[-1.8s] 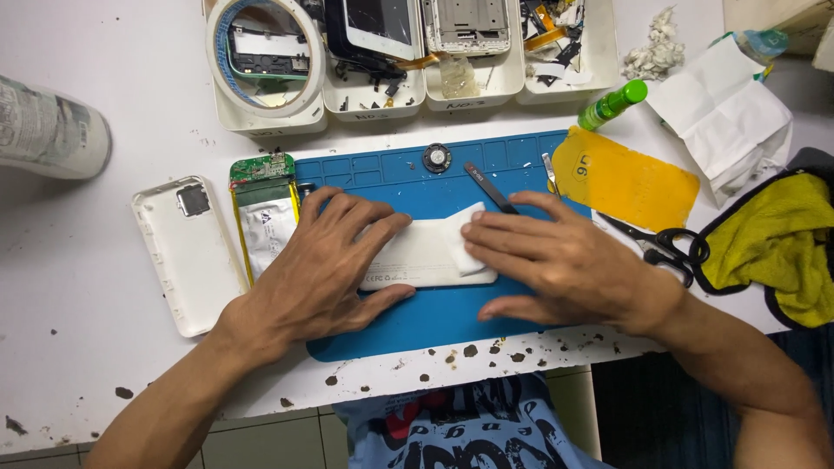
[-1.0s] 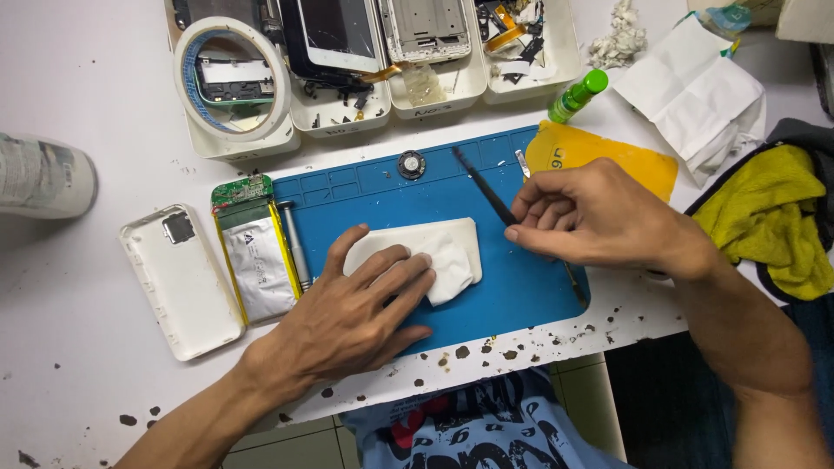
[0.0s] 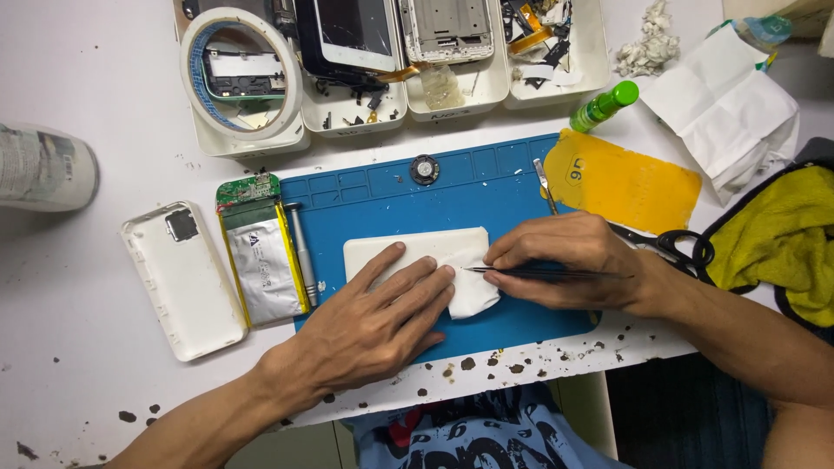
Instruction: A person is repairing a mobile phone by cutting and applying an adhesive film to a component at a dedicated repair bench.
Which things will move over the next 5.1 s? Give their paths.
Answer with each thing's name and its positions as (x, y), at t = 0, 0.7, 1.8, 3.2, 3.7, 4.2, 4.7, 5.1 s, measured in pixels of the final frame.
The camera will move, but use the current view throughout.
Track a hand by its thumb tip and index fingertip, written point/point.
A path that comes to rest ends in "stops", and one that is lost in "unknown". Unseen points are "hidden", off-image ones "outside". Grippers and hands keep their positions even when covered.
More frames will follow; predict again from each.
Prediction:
small folded white tissue: (468, 285) (466, 281) (467, 286) (457, 253) (455, 252) (467, 248) (490, 278) (459, 249)
black tweezers: (547, 272) (550, 270) (578, 267) (527, 278) (528, 272) (595, 240) (572, 228) (543, 252)
left hand: (449, 335)/(452, 290) (449, 326)/(450, 288) (457, 327)/(444, 292) (442, 288)/(449, 270) (452, 303)/(453, 277) (462, 317)/(457, 259) (471, 343)/(471, 280) (457, 329)/(449, 270)
right hand: (490, 289)/(494, 273) (487, 281)/(499, 271) (510, 277)/(520, 263) (479, 277)/(488, 274) (481, 276)/(487, 268) (557, 283)/(546, 240) (540, 271)/(529, 202) (544, 259)/(544, 200)

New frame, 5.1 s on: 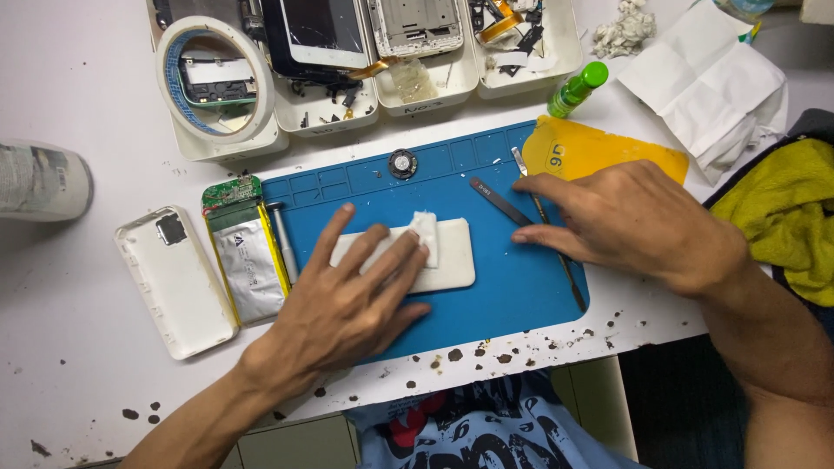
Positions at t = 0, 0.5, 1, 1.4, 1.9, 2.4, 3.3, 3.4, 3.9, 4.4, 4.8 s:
small folded white tissue: (422, 238) (421, 291) (361, 274) (330, 293) (336, 371) stops
small green flip-cap bottle: (577, 90) (577, 90) (577, 90) (587, 75) (578, 113) (508, 222) (470, 238) (468, 233) (469, 235) (469, 252) (473, 244)
left hand: (438, 319)/(428, 261) (430, 329)/(419, 296) (392, 283)/(383, 255) (367, 287)/(368, 240) (368, 296)/(364, 235) (459, 244)/(486, 191) (443, 238)/(462, 231) (446, 233)/(461, 217) (446, 236)/(475, 207) (449, 260)/(489, 216) (457, 248)/(482, 227)
right hand: (525, 247)/(523, 188) (563, 147)/(606, 138) (565, 126)/(614, 72) (556, 102)/(583, 54) (549, 150)/(556, 98) (520, 251)/(491, 207) (494, 240)/(467, 214) (485, 241)/(458, 214) (484, 244)/(454, 220) (495, 253)/(457, 241) (493, 248)/(457, 233)

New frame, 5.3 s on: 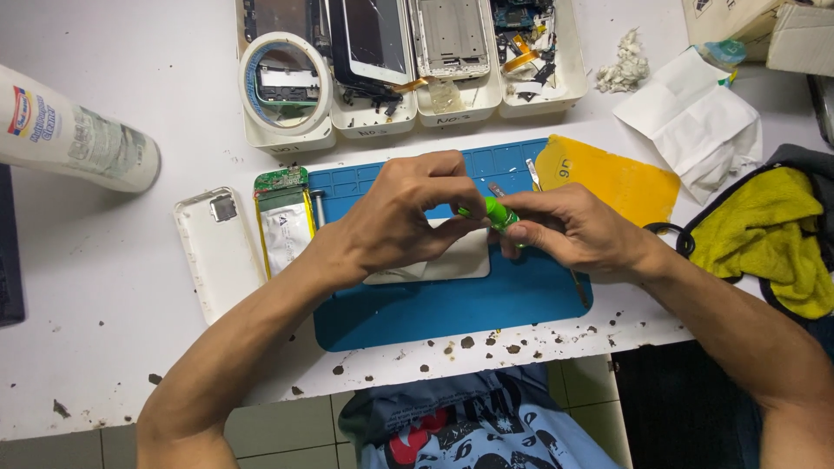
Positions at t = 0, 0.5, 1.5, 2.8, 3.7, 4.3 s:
small green flip-cap bottle: (500, 216) (496, 232) (504, 231) (516, 213) (501, 226) (522, 203)
left hand: (478, 222)/(484, 221) (456, 235)/(493, 207) (432, 247)/(456, 231) (443, 282)/(471, 234) (465, 240)/(465, 216) (440, 294)/(459, 268)
right hand: (510, 233)/(481, 218) (510, 234)/(477, 215) (505, 238)/(482, 215) (515, 234)/(499, 196) (494, 251)/(490, 208) (515, 227)/(512, 182)

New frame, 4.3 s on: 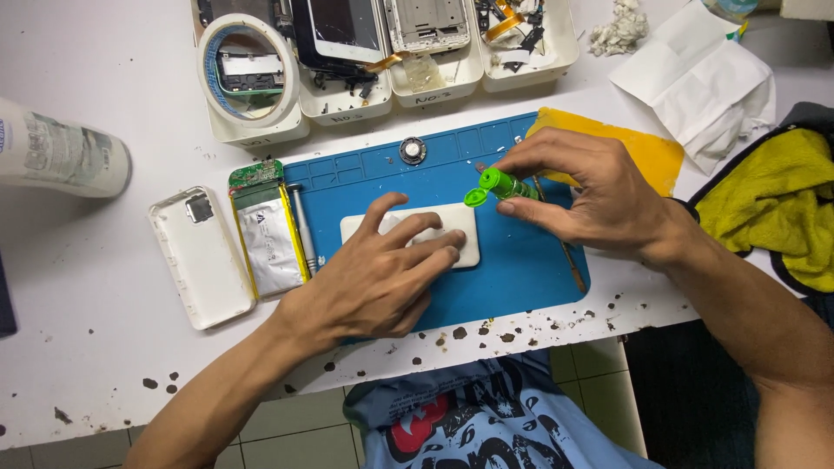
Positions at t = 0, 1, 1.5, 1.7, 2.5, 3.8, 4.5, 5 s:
small folded white tissue: (420, 234) (420, 234) (420, 234) (420, 234) (420, 234) hidden (395, 253) (397, 253)
small green flip-cap bottle: (508, 186) (506, 192) (507, 190) (506, 192) (496, 186) (601, 66) stops
left hand: (427, 286)/(445, 259) (420, 254)/(450, 222) (419, 258)/(450, 222) (415, 265)/(448, 226) (487, 174)/(492, 118) (421, 269)/(424, 209) stops
right hand: (502, 213)/(497, 165) (500, 217)/(493, 172) (500, 216)/(493, 171) (500, 217)/(492, 172) (504, 199)/(486, 166) (597, 88)/(634, 21) (482, 307)/(467, 200) (488, 316)/(462, 213)

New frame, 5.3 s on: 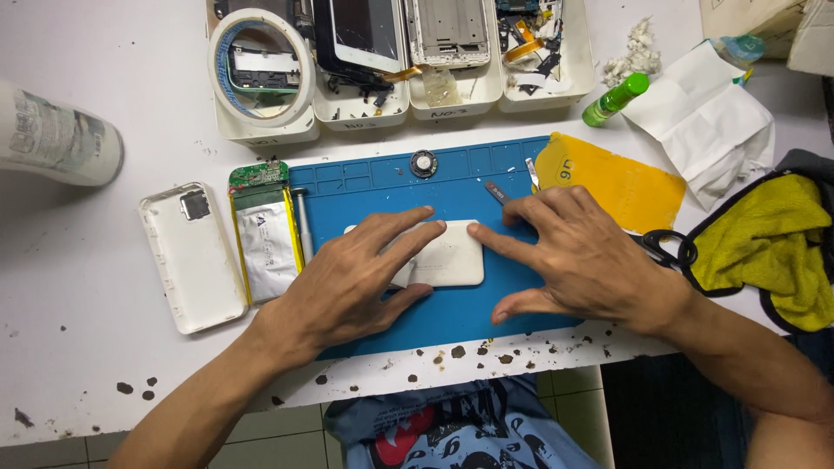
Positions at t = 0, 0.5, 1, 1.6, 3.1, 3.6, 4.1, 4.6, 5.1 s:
small folded white tissue: (404, 271) (407, 275) (448, 272) (450, 269) (387, 260) (451, 224) (447, 244) (448, 252) (445, 257)
left hand: (427, 288)/(440, 225) (430, 286)/(449, 233) (447, 321)/(500, 269) (453, 322)/(495, 260) (356, 229)/(369, 203) (401, 278)/(394, 219) (407, 290)/(398, 226) stops
right hand: (494, 327)/(470, 226) (493, 303)/(478, 205) (482, 289)/(477, 196) (478, 287)/(476, 197) (421, 288)/(412, 256) (471, 229)/(461, 213) (479, 271)/(444, 251) (467, 253)/(450, 238) (476, 248)/(449, 246)

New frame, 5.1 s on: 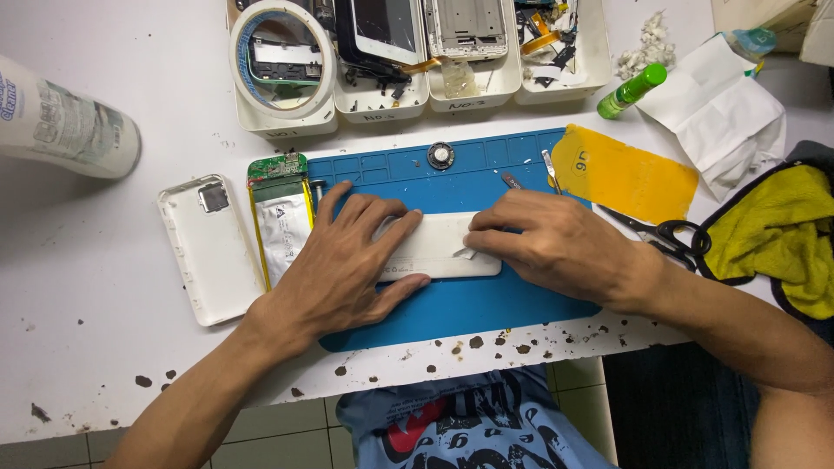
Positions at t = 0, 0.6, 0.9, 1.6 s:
small folded white tissue: (467, 248) (479, 242) (484, 234) (464, 215)
left hand: (428, 280)/(419, 217) (428, 278)/(419, 216) (431, 279)/(419, 214) (432, 277)/(420, 199)
right hand: (495, 239)/(469, 237) (470, 244)/(474, 232) (475, 245)/(477, 220) (467, 237)/(460, 221)

